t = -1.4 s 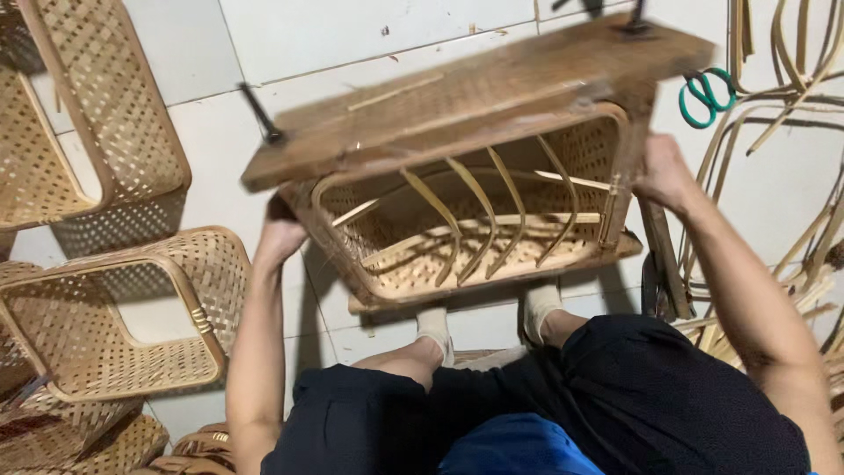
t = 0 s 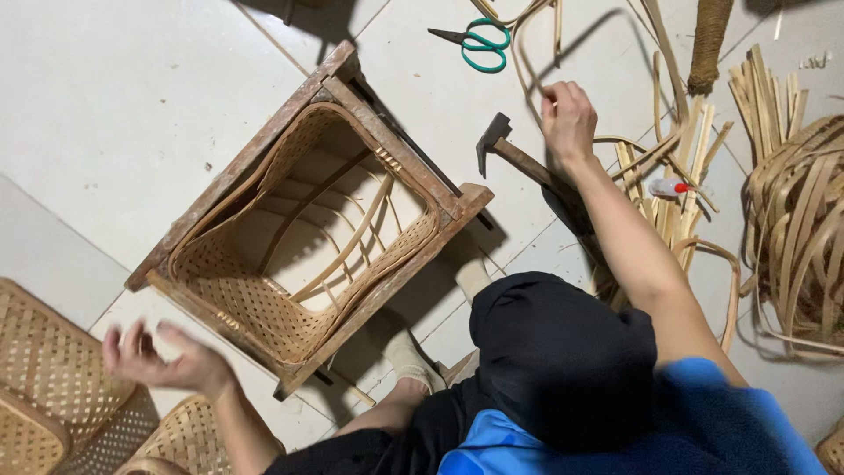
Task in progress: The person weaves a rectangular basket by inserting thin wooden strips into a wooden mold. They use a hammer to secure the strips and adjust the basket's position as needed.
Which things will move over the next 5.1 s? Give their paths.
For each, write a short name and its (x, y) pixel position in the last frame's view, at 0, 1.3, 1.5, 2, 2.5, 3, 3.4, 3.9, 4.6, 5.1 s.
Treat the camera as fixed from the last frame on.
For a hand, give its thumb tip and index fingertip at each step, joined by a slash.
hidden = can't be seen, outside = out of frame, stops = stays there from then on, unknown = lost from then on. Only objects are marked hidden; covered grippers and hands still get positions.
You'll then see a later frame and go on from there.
thin bamboo strip: hidden (266, 175) (267, 182) (270, 174) (320, 135) (302, 151) (308, 154) (313, 168) (362, 274) (357, 273)
left hand: (159, 321)/(143, 320) (397, 249)/(399, 239) (394, 252)/(395, 243) (392, 259)/(396, 252) (392, 249)/(393, 244) (281, 197)/(279, 186) (295, 185)/(298, 191) (300, 202)/(304, 203) (342, 311)/(327, 299) (336, 290)/(328, 292)
right hand: (541, 101)/(540, 97) (320, 124)/(312, 117) (317, 129)/(309, 123) (305, 126)/(307, 119) (371, 88)/(358, 85) (400, 141)/(368, 117) (407, 163)/(386, 139) (400, 196)/(377, 177) (378, 251)/(380, 241) (374, 244)/(364, 241)

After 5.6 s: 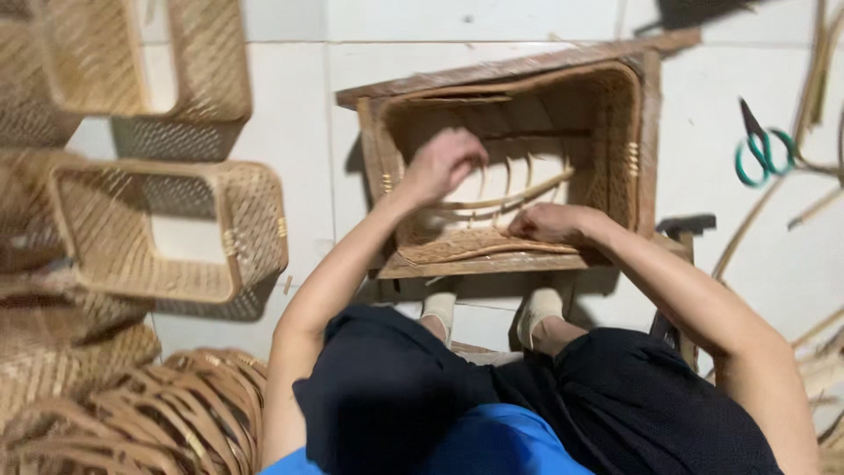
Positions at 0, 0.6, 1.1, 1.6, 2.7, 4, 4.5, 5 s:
wooden mold with woven basket inside: (512, 161) (508, 171) (526, 86) (518, 105) (468, 98) outside stops
rectangular woven bamboo basket: (148, 55) (148, 55) (148, 55) (148, 55) (118, 97) outside outside outside
left hand: (459, 156)/(473, 159) (376, 202)/(369, 172) (339, 149)/(328, 128) (343, 146)/(340, 136) (148, 113)/(149, 113) (712, 278)/(744, 203) (690, 263)/(721, 189) (604, 259)/(606, 203)
right hand: (522, 235)/(508, 237) (637, 128)/(637, 119) (694, 124)/(694, 117) (667, 141)/(684, 126) (531, 203)/(497, 198) (817, 406)/(827, 387) (795, 406)/(825, 387) (816, 397)/outside

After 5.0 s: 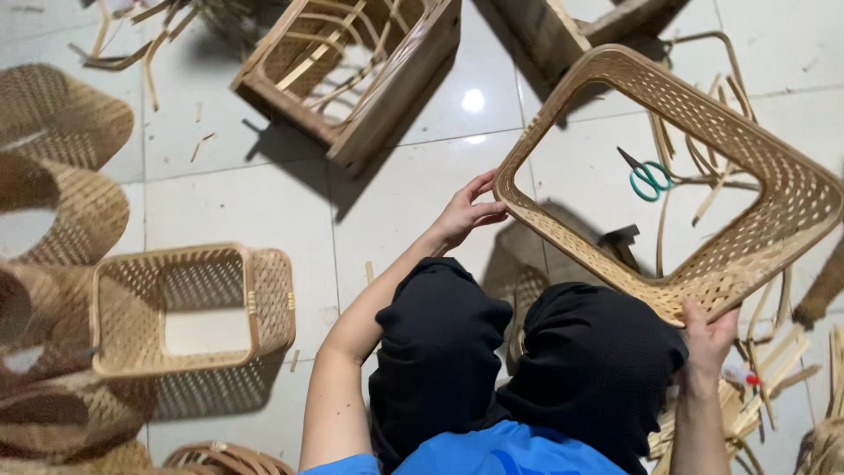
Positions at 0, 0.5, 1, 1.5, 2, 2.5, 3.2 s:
rectangular woven bamboo basket: (666, 182) (466, 142) (422, 166) (471, 168) (470, 155) stops
rectangular woven bamboo basket: (191, 310) (191, 310) (191, 310) (191, 310) (182, 311) (201, 293) (215, 272)
left hand: (502, 203)/(498, 171) (414, 250)/(409, 232) (401, 279)/(398, 260) (244, 333)/(261, 327) (265, 332)/(257, 328) (267, 333)/(254, 333) (267, 331)/(250, 333)
right hand: (689, 300)/(716, 280) (605, 170)/(607, 152) (547, 146)/(548, 139) (562, 128)/(563, 129) (568, 105)/(574, 116) (564, 106)/(568, 103) (566, 107)/(574, 111)

